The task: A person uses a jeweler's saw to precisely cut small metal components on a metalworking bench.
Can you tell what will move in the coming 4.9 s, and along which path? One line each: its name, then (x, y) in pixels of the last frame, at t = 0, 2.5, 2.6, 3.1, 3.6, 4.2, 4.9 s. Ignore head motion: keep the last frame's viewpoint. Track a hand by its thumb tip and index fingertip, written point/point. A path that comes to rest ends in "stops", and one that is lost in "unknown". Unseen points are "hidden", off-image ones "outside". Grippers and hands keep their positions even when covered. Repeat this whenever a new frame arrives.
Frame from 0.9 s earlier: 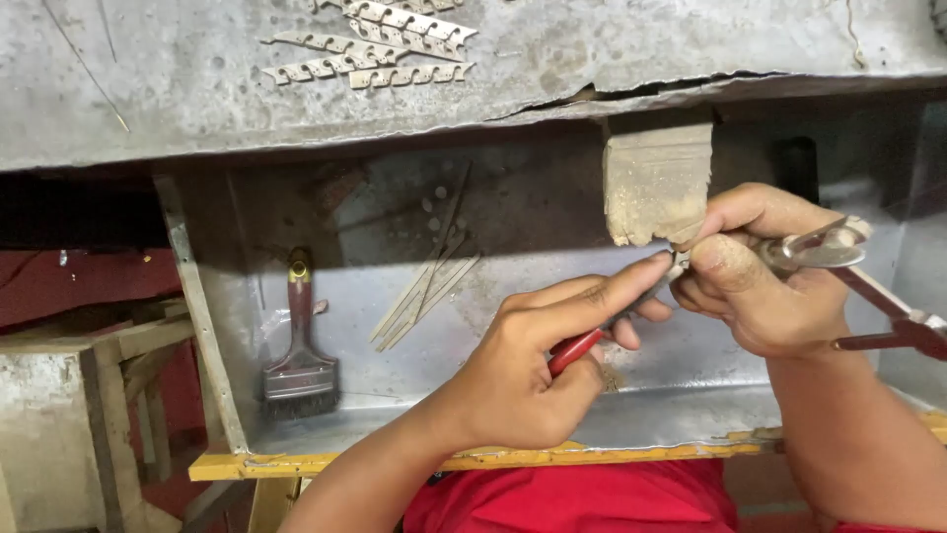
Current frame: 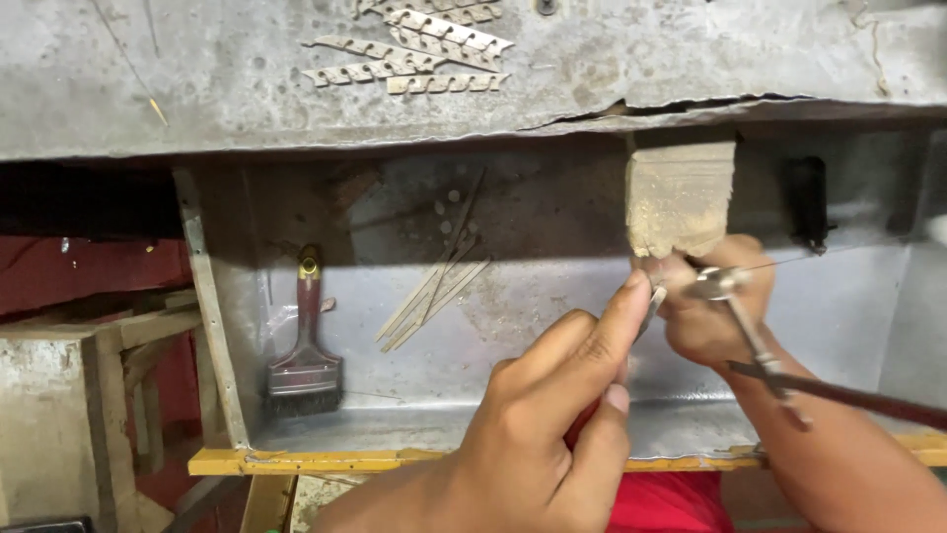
jeweler's saw: (769, 373) (737, 439) (738, 441) (747, 441) (738, 439) (754, 458) (742, 444)
red-handled pliers: (629, 343) (649, 291) (648, 291) (651, 287) (653, 287) (656, 285) (659, 280)
small metal workpiece: (658, 293) (657, 263) (656, 262) (657, 262) (658, 261) (661, 264) (663, 256)
left hand: (612, 384)/(638, 280) (611, 367)/(637, 257) (611, 365)/(638, 257) (608, 368)/(638, 259) (612, 359)/(639, 252) (616, 370)/(646, 257) (623, 362)/(649, 253)
right hand: (662, 256)/(661, 286) (652, 264)/(683, 265) (662, 263)/(684, 265) (670, 267)/(668, 273) (657, 258)/(670, 265) (673, 267)/(667, 268) (655, 260)/(650, 254)

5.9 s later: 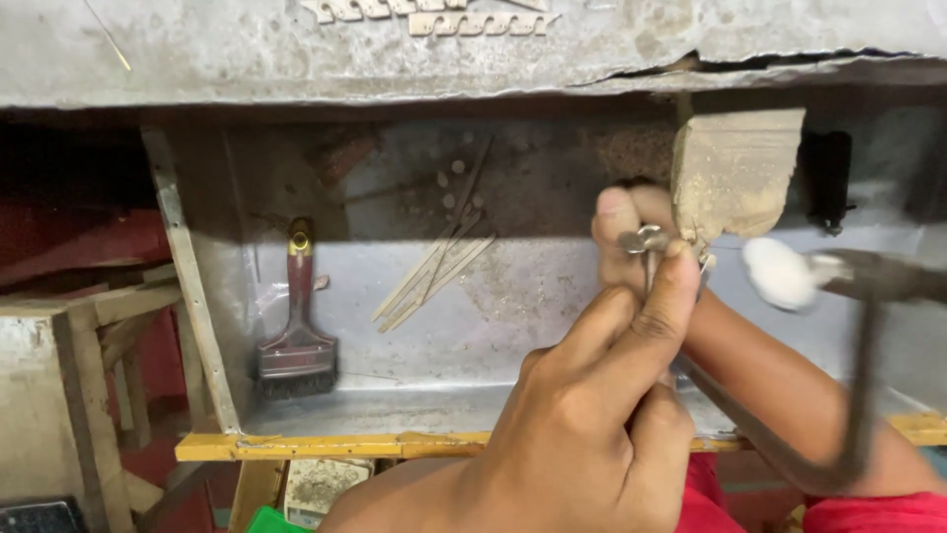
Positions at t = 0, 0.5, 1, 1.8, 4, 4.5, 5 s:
jeweler's saw: (762, 438) (770, 435) (764, 445) (763, 446) (757, 436) (738, 456) (733, 425)
red-handled pliers: (701, 281) (703, 286) (702, 290) (700, 293) (704, 294) (696, 303) (693, 300)
left hand: (650, 378)/(690, 257) (644, 389)/(690, 258) (634, 389)/(690, 260) (636, 385)/(689, 259) (646, 402)/(688, 269) (631, 402)/(682, 273) (638, 403)/(681, 272)
right hand: (653, 192)/(688, 229) (703, 260)/(688, 238) (675, 234)/(668, 234) (683, 263)/(676, 244) (600, 217)/(622, 262) (652, 234)/(660, 246) (579, 242)/(567, 254)

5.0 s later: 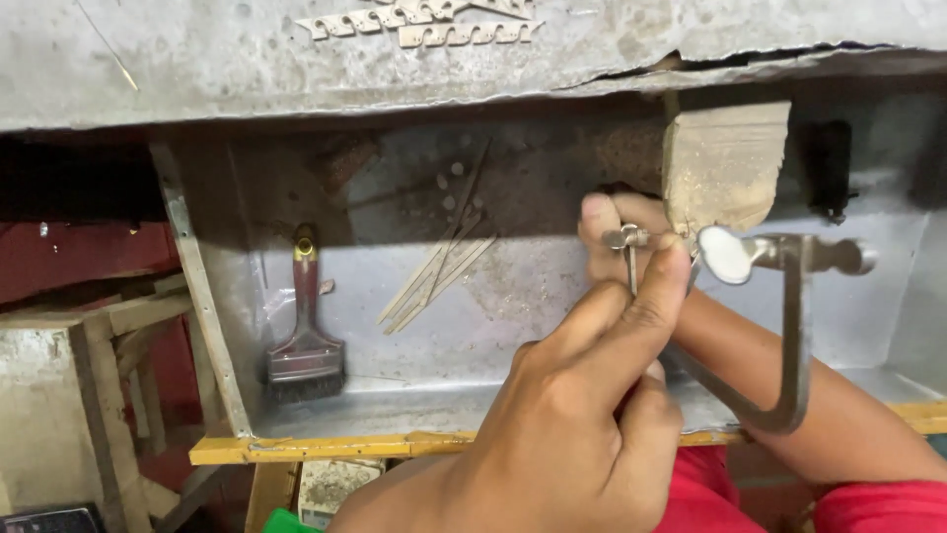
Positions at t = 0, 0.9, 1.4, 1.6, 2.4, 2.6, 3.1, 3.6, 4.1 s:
jeweler's saw: (740, 406) (752, 436) (747, 438) (749, 422) (769, 416) (756, 429) (769, 426) (770, 432) (817, 390)
red-handled pliers: (691, 275) (690, 290) (618, 379) (613, 373) (611, 374) (602, 372) (586, 369) (582, 367) (576, 361)
left hand: (641, 378)/(679, 249) (629, 384)/(687, 249) (620, 376)/(684, 248) (623, 373)/(685, 247) (621, 370)/(683, 239) (611, 362)/(681, 240) (594, 362)/(674, 239) (593, 362)/(675, 241) (584, 359)/(679, 247)
right hand: (581, 231)/(570, 244) (681, 235)/(677, 225) (625, 202)/(636, 227) (594, 214)/(581, 227) (583, 203)/(626, 232) (612, 211)/(630, 232) (589, 213)/(625, 223) (590, 218)/(644, 236) (581, 226)/(659, 241)

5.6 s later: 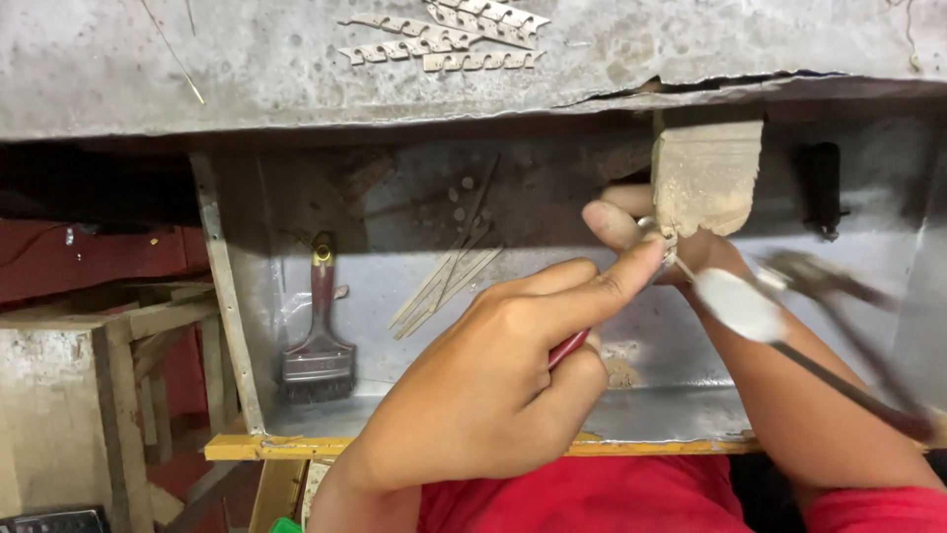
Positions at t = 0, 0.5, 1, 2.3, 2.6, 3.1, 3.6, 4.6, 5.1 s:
jeweler's saw: (829, 376) (732, 406) (730, 406) (734, 422) (733, 425) (730, 399) (754, 442) (736, 424) (733, 378)
red-handled pliers: (574, 343) (594, 373) (600, 376) (592, 367) (587, 367) (586, 360) (584, 353) stops
left hand: (578, 348)/(665, 246) (609, 357)/(664, 259) (618, 355)/(654, 252) (614, 348)/(656, 245) (604, 354)/(659, 241) (600, 352)/(661, 244) (600, 342)/(662, 235) stops
right hand: (579, 227)/(651, 240) (648, 216)/(652, 262) (669, 220)/(651, 243) (621, 217)/(652, 245) (634, 204)/(644, 239) (633, 244)/(630, 263) (655, 209)/(645, 224) (614, 199)/(642, 233) (615, 210)/(614, 221)

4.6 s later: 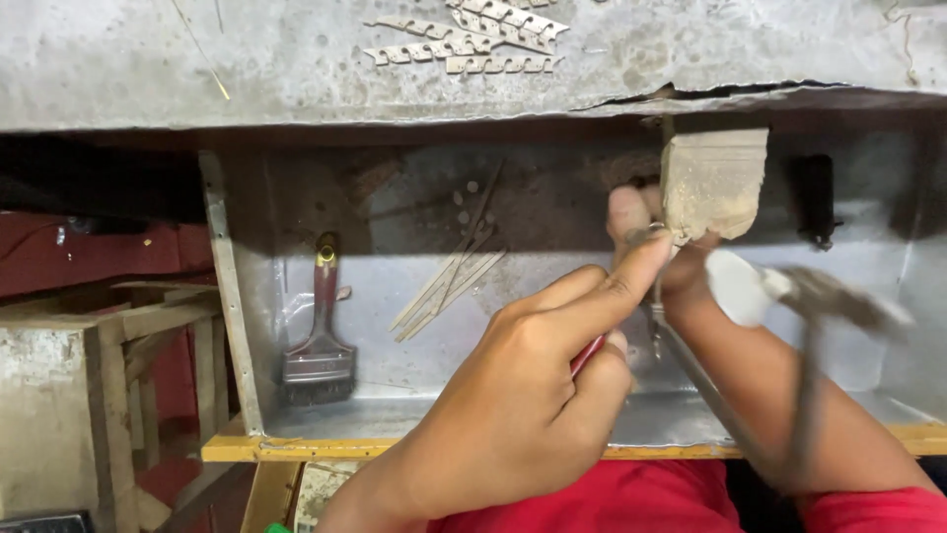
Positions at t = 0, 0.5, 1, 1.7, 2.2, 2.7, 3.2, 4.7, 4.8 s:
jeweler's saw: (732, 422) (730, 376) (763, 371) (775, 354) (752, 397) (730, 408) (738, 426) (721, 379) (748, 420)
left hand: (605, 341)/(670, 237) (603, 338)/(669, 233) (599, 345)/(671, 238) (595, 345)/(669, 237) (599, 349)/(670, 240) (617, 337)/(652, 235) stops
right hand: (613, 200)/(641, 234) (614, 211)/(614, 222) (603, 219)/(629, 224) (608, 231)/(665, 207) (605, 203)/(655, 247) (692, 214)/(659, 245) (696, 218)/(669, 228) (613, 212)/(653, 240) (635, 199)/(653, 225)

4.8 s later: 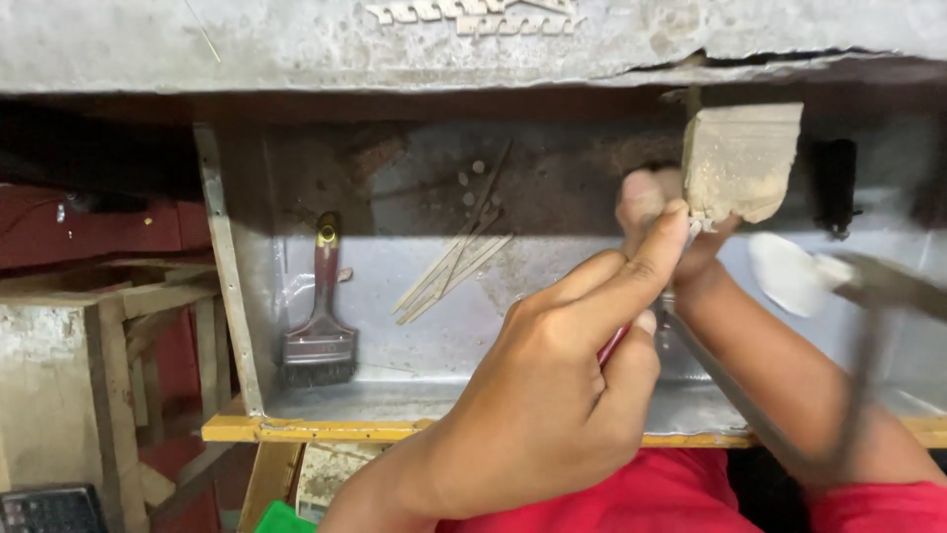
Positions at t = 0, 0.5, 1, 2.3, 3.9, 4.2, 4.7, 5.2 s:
jeweler's saw: (755, 415) (748, 387) (740, 369) (770, 383) (733, 368) (746, 379) (748, 380) (759, 411)
right hand: (646, 187)/(664, 214) (629, 183)/(672, 230) (599, 213)/(640, 252) (615, 210)/(674, 228) (614, 219)/(646, 246) (639, 187)/(690, 211) (628, 214)/(659, 238) (629, 195)/(680, 231)

